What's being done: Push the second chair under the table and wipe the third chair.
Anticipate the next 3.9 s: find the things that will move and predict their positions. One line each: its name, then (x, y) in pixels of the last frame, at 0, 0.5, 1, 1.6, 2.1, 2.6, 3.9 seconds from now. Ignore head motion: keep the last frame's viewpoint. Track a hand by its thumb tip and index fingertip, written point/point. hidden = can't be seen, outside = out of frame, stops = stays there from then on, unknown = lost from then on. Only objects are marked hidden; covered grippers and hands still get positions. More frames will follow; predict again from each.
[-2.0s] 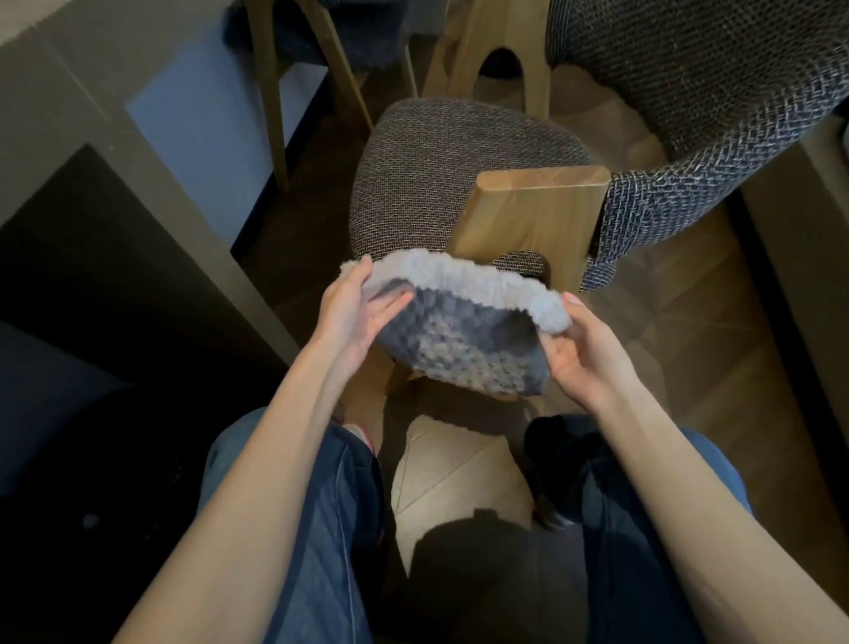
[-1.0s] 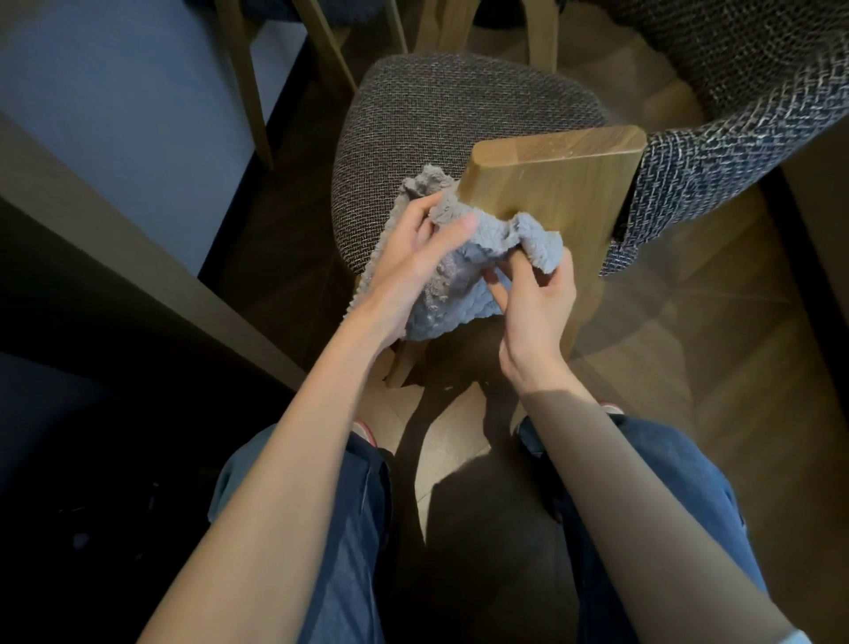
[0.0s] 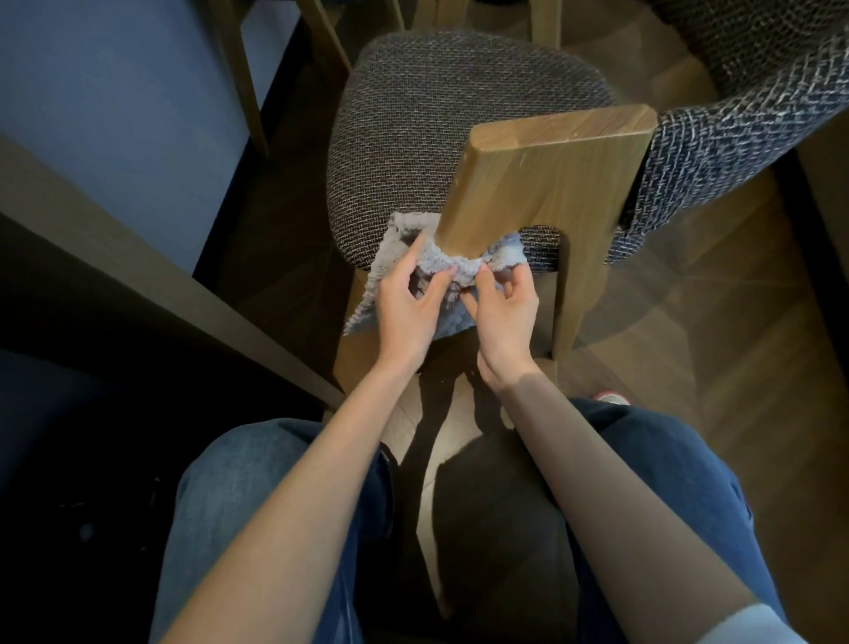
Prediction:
light grey cleaning cloth: (444, 272) (424, 304) (420, 336) (400, 372) (406, 360) (438, 302) (575, 286)
left hand: (450, 266)/(427, 232) (427, 309)/(406, 287) (419, 335)/(412, 310) (406, 363)/(399, 349) (405, 353)/(401, 341) (444, 294)/(431, 292) (573, 288)/(571, 298)
right hand: (482, 267)/(481, 261) (458, 298)/(462, 292) (436, 335)/(434, 327) (415, 357)/(408, 354) (422, 349)/(410, 342) (461, 295)/(451, 290) (605, 288)/(599, 293)

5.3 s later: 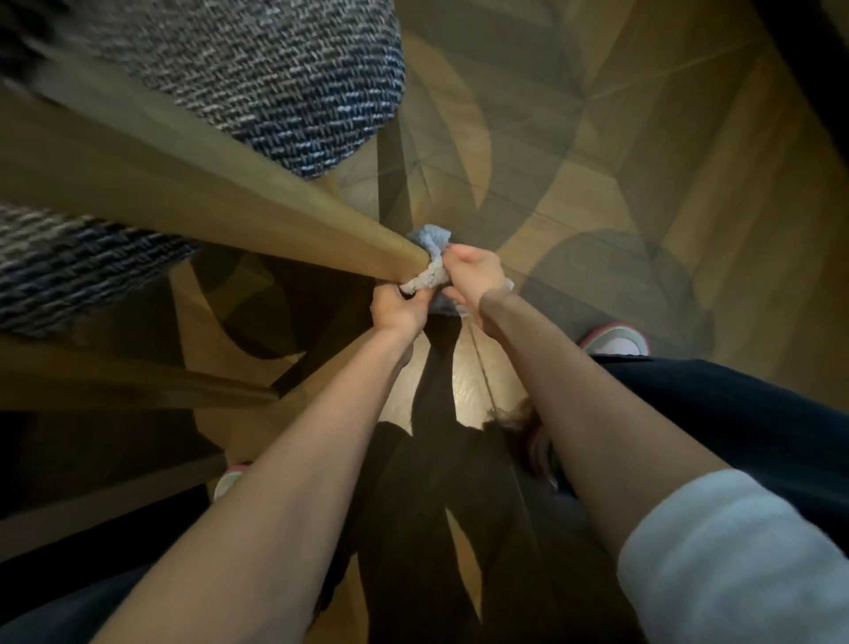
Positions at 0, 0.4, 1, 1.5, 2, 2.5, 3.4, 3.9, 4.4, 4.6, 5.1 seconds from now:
light grey cleaning cloth: (430, 272) (321, 220) hidden hidden hidden hidden hidden hidden hidden hidden hidden
left hand: (433, 282)/(414, 277) (314, 251)/(304, 240) unknown
right hand: (444, 252)/(427, 253) (335, 193)/(321, 204) unknown

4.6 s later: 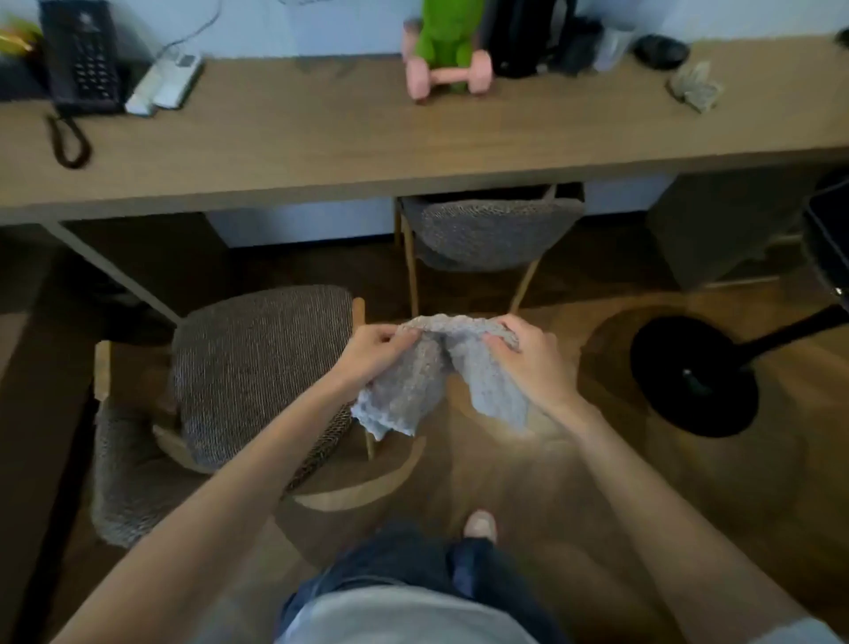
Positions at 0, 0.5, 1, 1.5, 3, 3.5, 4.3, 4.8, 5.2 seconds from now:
light grey cleaning cloth: (438, 361) (418, 300) (352, 287) (353, 348) (372, 319) (375, 338) (368, 348) (375, 329) (373, 345)
left hand: (417, 330)/(410, 357) (364, 274)/(398, 286) (355, 358)/(332, 352) (376, 387)/(342, 383) (363, 346)/(364, 334) (370, 381)/(363, 387) (367, 385)/(354, 398) (370, 388)/(357, 390) (372, 392)/(356, 391)
right hand: (485, 333)/(482, 328) (409, 282)/(401, 276) (346, 279)/(335, 280) (374, 354)/(342, 361) (370, 320)/(360, 302) (372, 345)/(370, 325) (368, 355)/(371, 332) (371, 336)/(370, 325) (374, 363)/(370, 361)

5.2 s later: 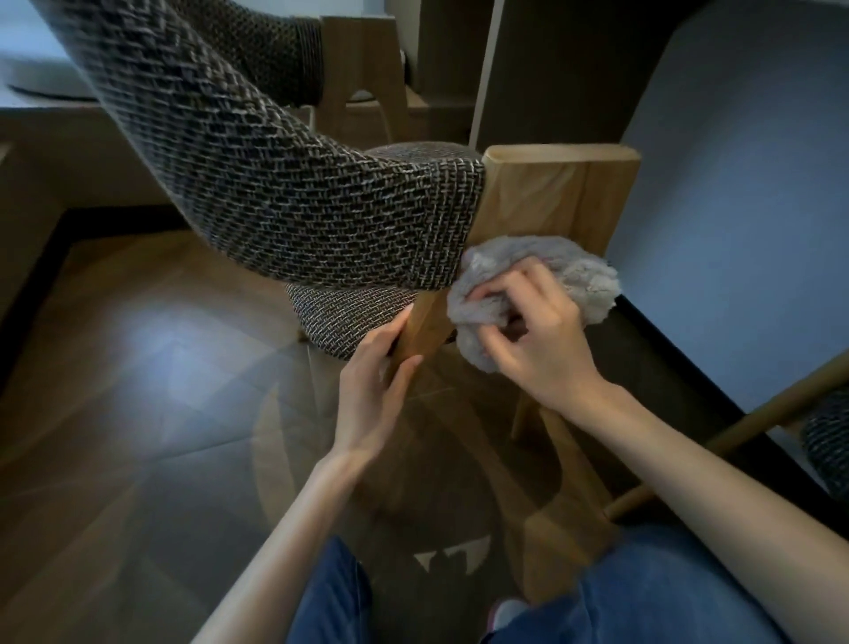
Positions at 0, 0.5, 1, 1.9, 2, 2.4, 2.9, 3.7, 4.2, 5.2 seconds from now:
light grey cleaning cloth: (524, 281) (437, 340) (429, 330) (393, 403) (386, 419) (361, 460) (391, 406) (423, 346) (444, 330) (341, 382)
left hand: (418, 355)/(407, 308) (419, 375)/(410, 333) (379, 338)/(380, 312) (382, 421)/(369, 384) (371, 437)/(357, 402) (349, 470)/(348, 442) (381, 416)/(364, 387) (404, 366)/(390, 339) (410, 331)/(400, 319) (313, 385)/(317, 363)
right hand: (481, 312)/(481, 291) (462, 318)/(460, 308) (459, 303)/(490, 296) (416, 405)/(413, 395) (400, 422)/(395, 414) (366, 482)/(365, 456) (403, 406)/(406, 397) (453, 358)/(456, 339) (473, 316)/(483, 318) (349, 393)/(355, 370)

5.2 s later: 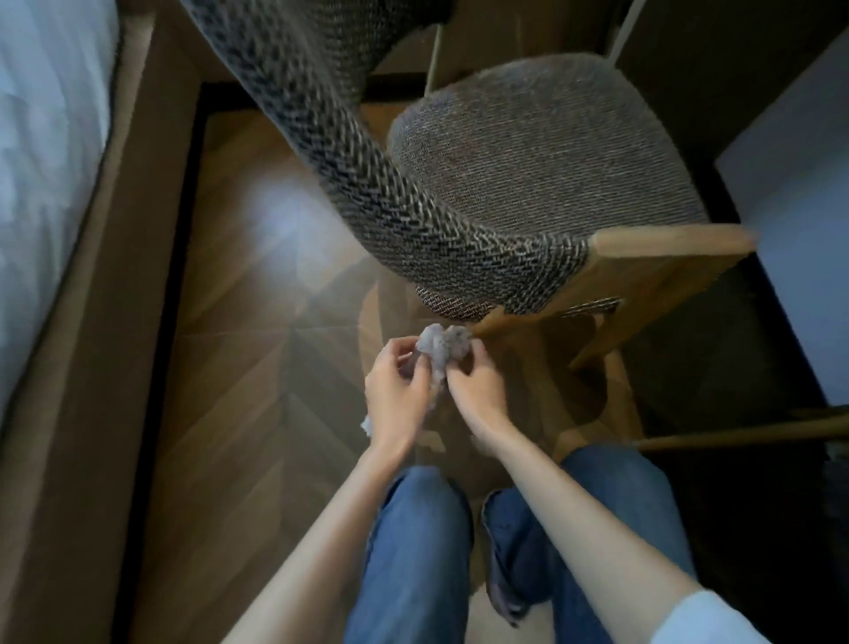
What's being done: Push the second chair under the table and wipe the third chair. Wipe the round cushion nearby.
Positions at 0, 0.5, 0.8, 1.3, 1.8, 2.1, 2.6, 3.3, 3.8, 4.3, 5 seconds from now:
light grey cleaning cloth: (439, 353) hidden hidden hidden outside outside outside outside outside outside outside
woven grey chair with wooden legs: (544, 166) (544, 166) (544, 166) (544, 166) (544, 166) (535, 212) (534, 214) (613, 207) (733, 207) (759, 231) (786, 245)

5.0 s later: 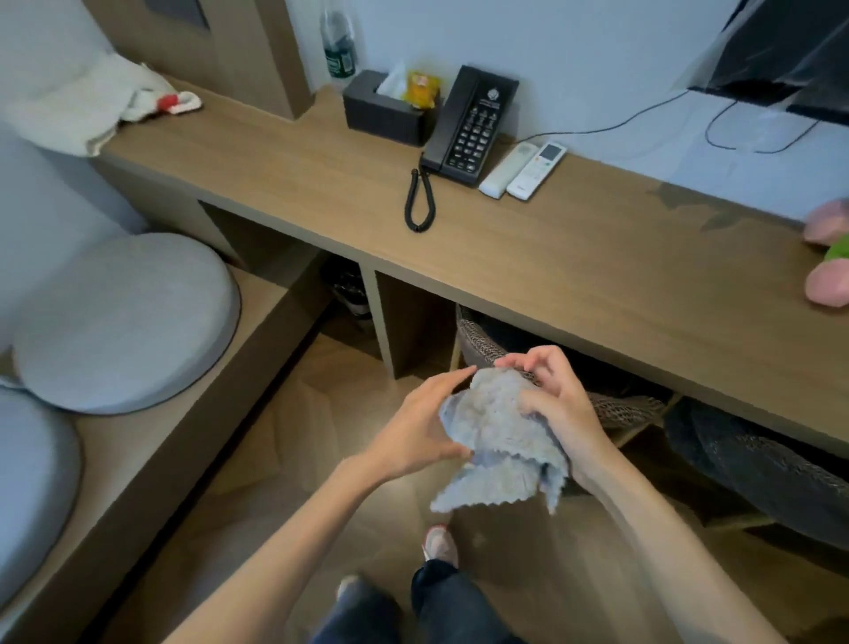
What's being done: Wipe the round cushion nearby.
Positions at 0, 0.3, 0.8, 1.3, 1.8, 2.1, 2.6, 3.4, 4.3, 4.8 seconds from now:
light grey cleaning cloth: (501, 441) (367, 425) (108, 380) (34, 322) (66, 283) (44, 259) (97, 300) (136, 312) (93, 332) (93, 331)
left hand: (478, 445)/(475, 367) (356, 439)/(347, 378) (77, 365)/(89, 358) (19, 322)/outside outside/(4, 301) outside (60, 353)/(75, 337) (82, 343)/(77, 353) (67, 366)/(68, 364) (54, 353)/(47, 348)
right hand: (515, 405)/(522, 374) (353, 372)/(357, 347) (123, 337)/(117, 339) (92, 296)/(74, 281) (91, 240)/(95, 243) (73, 209)/(72, 215) (155, 276)/(153, 282) (164, 279)/(180, 275) (89, 346)/(76, 332) (92, 330)/(78, 328)

